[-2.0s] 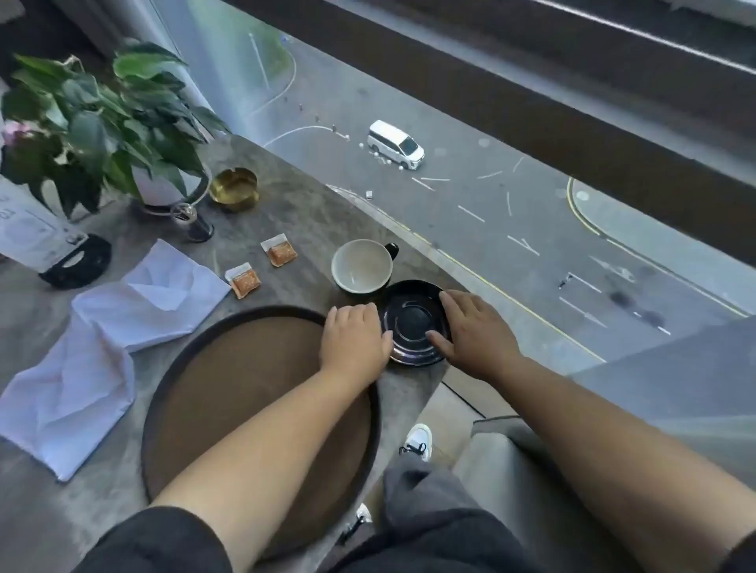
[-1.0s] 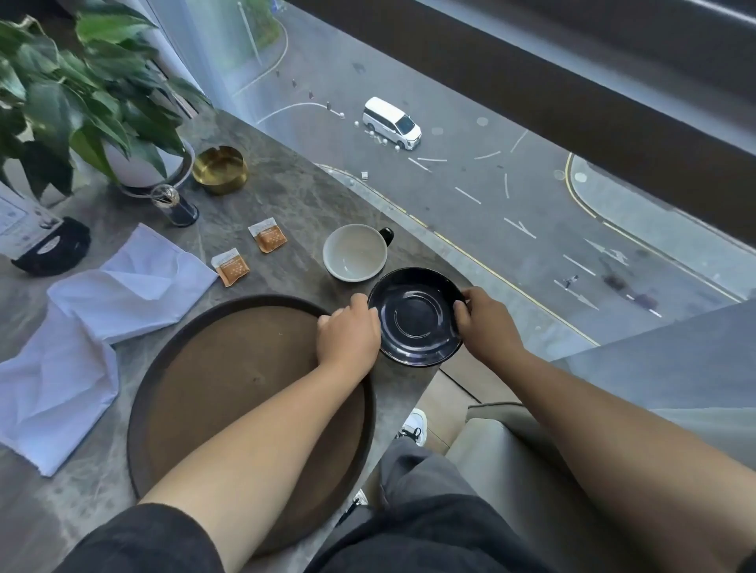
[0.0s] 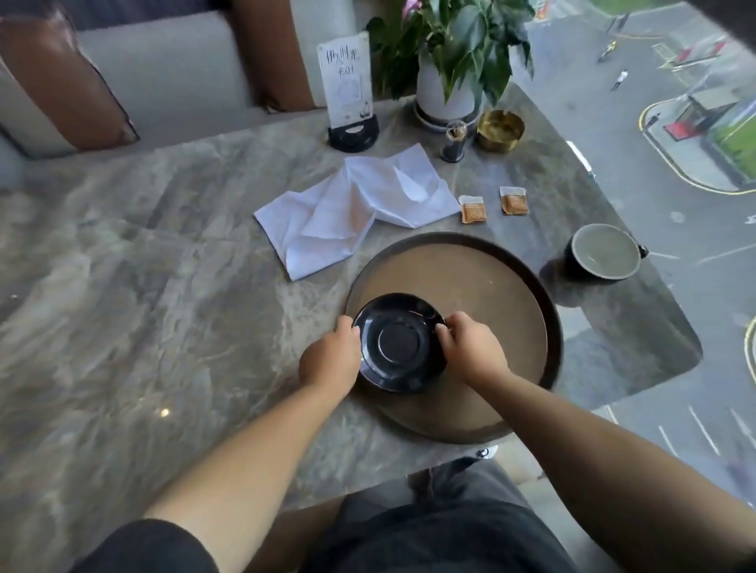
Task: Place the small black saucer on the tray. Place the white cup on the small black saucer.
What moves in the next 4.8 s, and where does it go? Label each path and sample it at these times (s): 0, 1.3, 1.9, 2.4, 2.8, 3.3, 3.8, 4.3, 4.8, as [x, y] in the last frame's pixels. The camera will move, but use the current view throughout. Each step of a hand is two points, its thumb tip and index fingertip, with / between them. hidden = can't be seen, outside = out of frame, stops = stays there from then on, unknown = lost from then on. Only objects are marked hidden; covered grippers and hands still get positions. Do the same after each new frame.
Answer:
small black saucer: [399, 343] [410, 341] [413, 366] stops
white cup with black outside: [604, 253] [604, 253] [604, 253] [604, 253] [604, 253] [602, 252] [587, 252] [462, 310] [413, 333]
left hand: [353, 325]/[345, 331] [370, 322]/[358, 315] [471, 287]/[463, 273] [576, 291]/[563, 241] [590, 279]/[573, 236] [585, 275]/[579, 225] [574, 280]/[573, 223] [444, 340]/[432, 273] [396, 364]/[385, 300]
right hand: [439, 324]/[446, 329] [448, 326]/[458, 330] [540, 300]/[550, 293] [619, 299]/[657, 275] [613, 286]/[654, 250] [601, 288]/[633, 241] [584, 293]/[616, 242] [465, 356]/[498, 298] [417, 375]/[443, 317]

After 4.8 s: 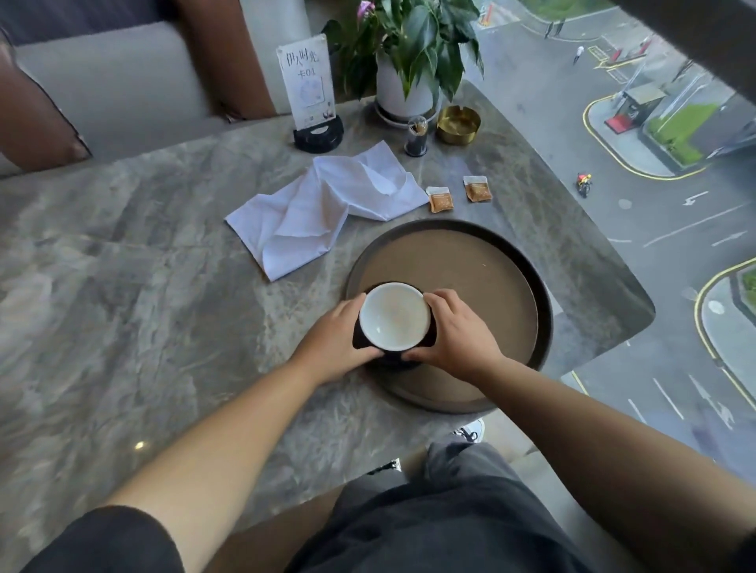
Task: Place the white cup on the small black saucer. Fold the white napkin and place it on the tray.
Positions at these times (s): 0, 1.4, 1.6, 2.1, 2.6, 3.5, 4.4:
white cloth napkin: [323, 204] [323, 204] [323, 204] [323, 204] [327, 201] [384, 231] [376, 263]
left hand: [382, 348]/[365, 289] [376, 329]/[348, 275] [365, 293]/[343, 256] [355, 228]/[339, 229] [303, 251]/[301, 230] [257, 295]/[262, 304] [285, 292]/[256, 276]
right hand: [403, 357]/[422, 300] [414, 328]/[440, 276] [440, 271]/[455, 244] [420, 200]/[422, 182] [389, 197]/[378, 184] [487, 159]/[494, 169] [423, 185]/[429, 174]

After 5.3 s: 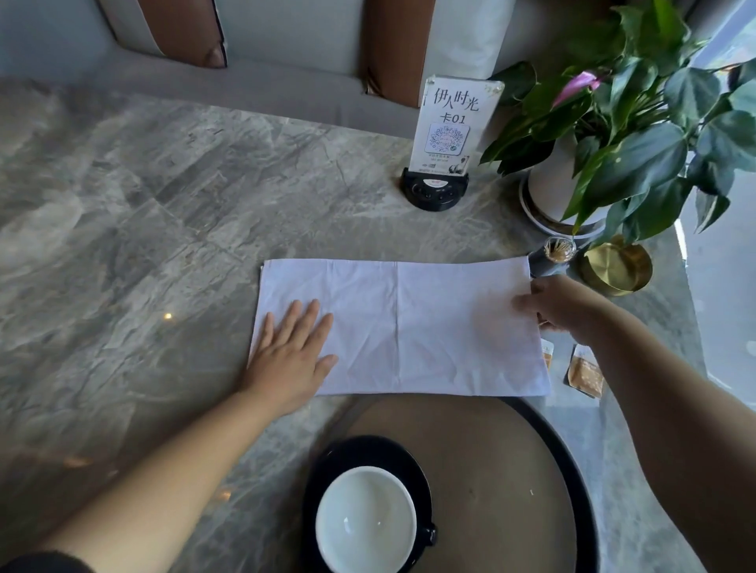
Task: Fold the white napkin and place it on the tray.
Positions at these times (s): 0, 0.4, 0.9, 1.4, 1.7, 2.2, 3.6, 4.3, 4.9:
white cloth napkin: [399, 327] [393, 329] [333, 344] [327, 340] [325, 345] [335, 320] [385, 304] [393, 279] [389, 281]
left hand: [332, 355]/[325, 315] [322, 389]/[304, 351] [306, 398]/[287, 365] [213, 431]/[212, 394] [260, 402]/[259, 364] [296, 358]/[317, 319] [333, 386]/[338, 360] [320, 249]/[317, 257] [374, 294]/[367, 251]
right hand: [516, 304]/[514, 305] [509, 264]/[507, 274] [335, 258]/[343, 264] [238, 328]/[268, 315] [329, 297]/[328, 301] [392, 315]/[368, 297] [464, 331]/[455, 326] [449, 243]/[445, 236] [398, 284]/[411, 251]

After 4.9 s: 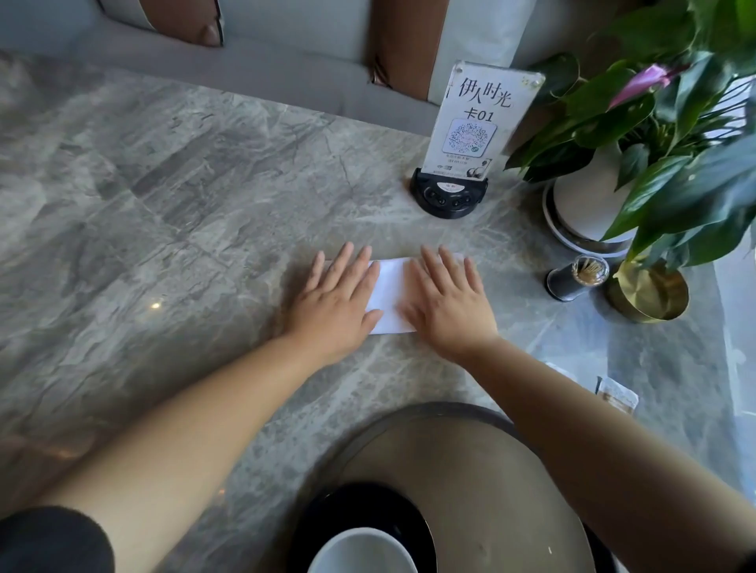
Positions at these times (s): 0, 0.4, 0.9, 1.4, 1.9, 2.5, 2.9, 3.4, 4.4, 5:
white cloth napkin: [393, 295] [398, 299] [409, 317] [415, 316] [438, 294] [414, 306] [425, 309] [411, 319] [486, 359] outside
left hand: [376, 312]/[370, 262] [376, 316]/[359, 268] [387, 339]/[366, 291] [391, 338]/[369, 292] [413, 341]/[414, 294] [335, 340]/[344, 316] [403, 297]/[424, 266] [394, 325]/[402, 282] [465, 330]/[463, 319] [582, 570]/[562, 554]
right hand: [405, 302]/[420, 263] [435, 282]/[457, 248] [457, 284]/[458, 296] [461, 288]/[465, 295] [471, 244]/[481, 242] [391, 333]/[407, 330] [404, 352]/[396, 333] [426, 349]/[425, 320] [520, 341]/[550, 349] outside

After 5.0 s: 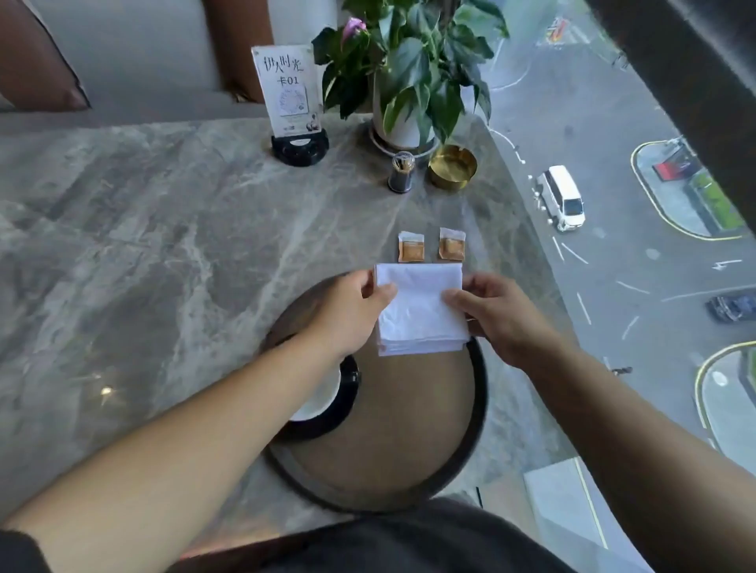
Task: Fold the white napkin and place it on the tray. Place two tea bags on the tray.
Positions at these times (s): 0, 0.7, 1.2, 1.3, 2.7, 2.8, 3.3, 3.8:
white cloth napkin: [421, 308] [417, 417] [421, 418] [422, 418] stops
orange and white tea bag: [451, 245] [451, 245] [451, 245] [451, 245] [450, 244] [453, 243] [413, 244] [409, 246]
left hand: [393, 283]/[393, 291] [387, 399]/[378, 401] [397, 404]/[377, 384] [395, 414]/[379, 374] [425, 342]/[403, 313] stops
right hand: [444, 293]/[444, 300] [450, 401]/[455, 366] [450, 402]/[450, 375] [448, 407]/[453, 389] [457, 242]/[464, 242] [457, 244]/[461, 244] [409, 240]/[421, 245] [419, 240]/[421, 238]

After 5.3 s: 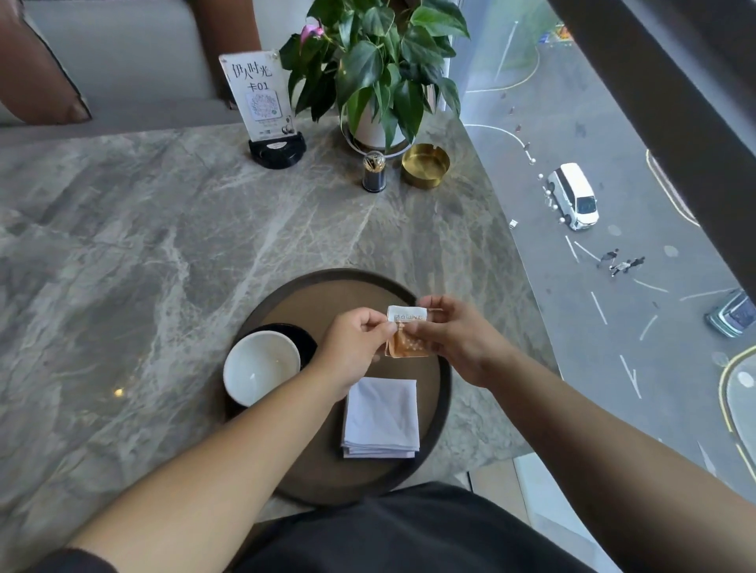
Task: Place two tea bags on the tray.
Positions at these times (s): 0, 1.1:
left hand: [390, 324]/[394, 326] [381, 327]/[377, 343]
right hand: [409, 327]/[412, 310] [411, 335]/[415, 343]

